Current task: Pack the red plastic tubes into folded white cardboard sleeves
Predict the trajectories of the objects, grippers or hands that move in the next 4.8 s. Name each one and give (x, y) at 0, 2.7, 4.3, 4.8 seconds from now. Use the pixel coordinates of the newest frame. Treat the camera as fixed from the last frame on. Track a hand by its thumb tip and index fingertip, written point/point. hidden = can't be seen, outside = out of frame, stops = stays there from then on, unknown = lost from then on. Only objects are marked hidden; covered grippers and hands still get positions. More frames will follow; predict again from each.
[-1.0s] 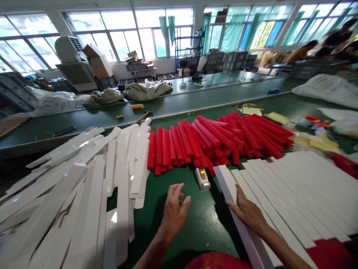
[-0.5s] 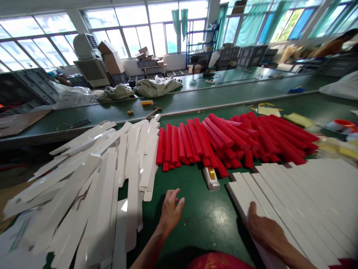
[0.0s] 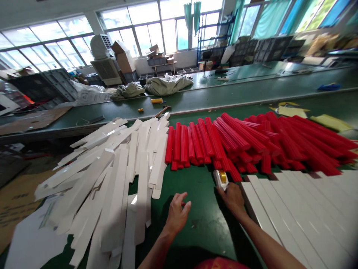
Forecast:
white and yellow tape dispenser: (222, 180) (189, 178) hidden hidden
white cardboard sleeve: hidden (175, 177) (184, 173) (186, 175)
left hand: (189, 202)/(188, 194) (189, 174)/(164, 163) (196, 168)/(167, 152) (202, 169)/(170, 152)
right hand: (219, 187)/(227, 190) (182, 201)/(183, 189) unknown

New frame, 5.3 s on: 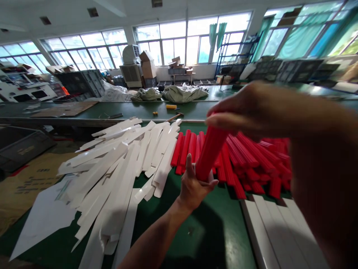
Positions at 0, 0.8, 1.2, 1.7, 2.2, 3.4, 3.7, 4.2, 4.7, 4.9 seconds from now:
white cardboard sleeve: (204, 182) (191, 174) (189, 175) (192, 180) (190, 182) (188, 189) (180, 187) (183, 189) (184, 177) (184, 177)
left hand: (214, 178)/(186, 154) (205, 184)/(185, 164) (188, 168)/(188, 165) (194, 175)/(193, 160) (191, 172)/(196, 160) (192, 171)/(198, 162) (174, 171)/(181, 160) (181, 175)/(187, 165) (181, 168)/(185, 157) (181, 167)/(185, 157)

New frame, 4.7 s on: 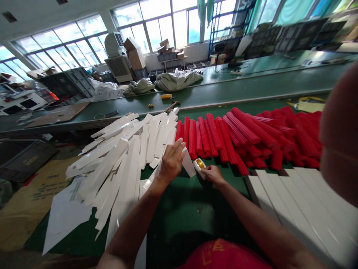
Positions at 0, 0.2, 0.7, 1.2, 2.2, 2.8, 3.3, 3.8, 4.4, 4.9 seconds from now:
white cardboard sleeve: (187, 162) (187, 162) (188, 164) (186, 164) (188, 167) (186, 154) (187, 151) (189, 154) (189, 155) (205, 169)
left hand: (183, 154)/(186, 143) (183, 153)/(185, 142) (185, 155)/(188, 144) (184, 155)/(186, 144) (188, 152)/(191, 144) (190, 152)/(185, 135) (193, 150)/(185, 134) (195, 156)/(189, 141) (190, 164)/(196, 145) (202, 166)/(192, 141)
right hand: (201, 169)/(204, 170) (203, 165)/(203, 168) (206, 175)/(210, 175) (206, 174)/(210, 178) (207, 176)/(210, 179) (200, 161)/(204, 167) (192, 147)/(197, 154) (192, 151)/(201, 159) (192, 156)/(200, 164) (203, 175)/(209, 173)

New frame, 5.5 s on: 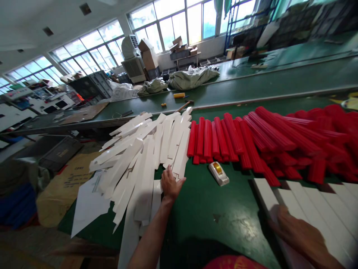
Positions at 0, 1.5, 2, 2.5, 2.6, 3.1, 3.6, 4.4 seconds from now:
white cardboard sleeve: hidden outside (264, 216) stops
white cardboard sleeve: hidden (195, 200) (188, 188) (189, 190) (194, 189) (191, 165) (182, 152) (183, 148)
left hand: (182, 176)/(170, 166) (186, 217)/(175, 197) (179, 195)/(178, 185) (178, 190)/(181, 181) (183, 189)/(185, 181) (196, 172)/(197, 164) (195, 149)/(179, 144) (192, 149)/(184, 141)

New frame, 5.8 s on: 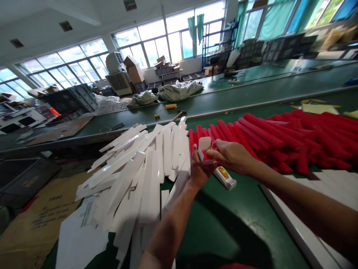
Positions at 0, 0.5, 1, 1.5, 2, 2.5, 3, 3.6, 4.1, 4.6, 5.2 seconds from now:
white cardboard sleeve: (205, 155) (202, 154) (204, 160) (200, 164) (201, 172) (204, 169) (204, 169) (203, 168) (202, 165) stops
left hand: (217, 164)/(197, 146) (203, 156)/(203, 150) (205, 158)/(201, 146) (202, 154)/(204, 145) (204, 158)/(207, 148) (205, 158)/(208, 148) (204, 158)/(207, 149) (203, 160)/(206, 148) (203, 159)/(207, 150) (203, 159)/(200, 144) (200, 167)/(204, 149)
right hand: (206, 151)/(213, 152) (204, 148)/(200, 143) unknown

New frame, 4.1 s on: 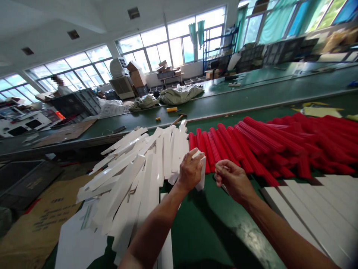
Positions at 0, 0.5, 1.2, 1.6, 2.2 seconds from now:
white cardboard sleeve: (200, 169) (200, 165) (200, 167) (240, 190) (277, 223)
left hand: (201, 163)/(205, 154) (201, 163)/(198, 148) (198, 171)/(202, 153) (169, 169)/(164, 160) (177, 201)/(175, 186)
right hand: (217, 169)/(217, 169) (201, 158)/(204, 156) (198, 169)/(202, 167) (231, 184)/(239, 179) (259, 205)/(268, 204)

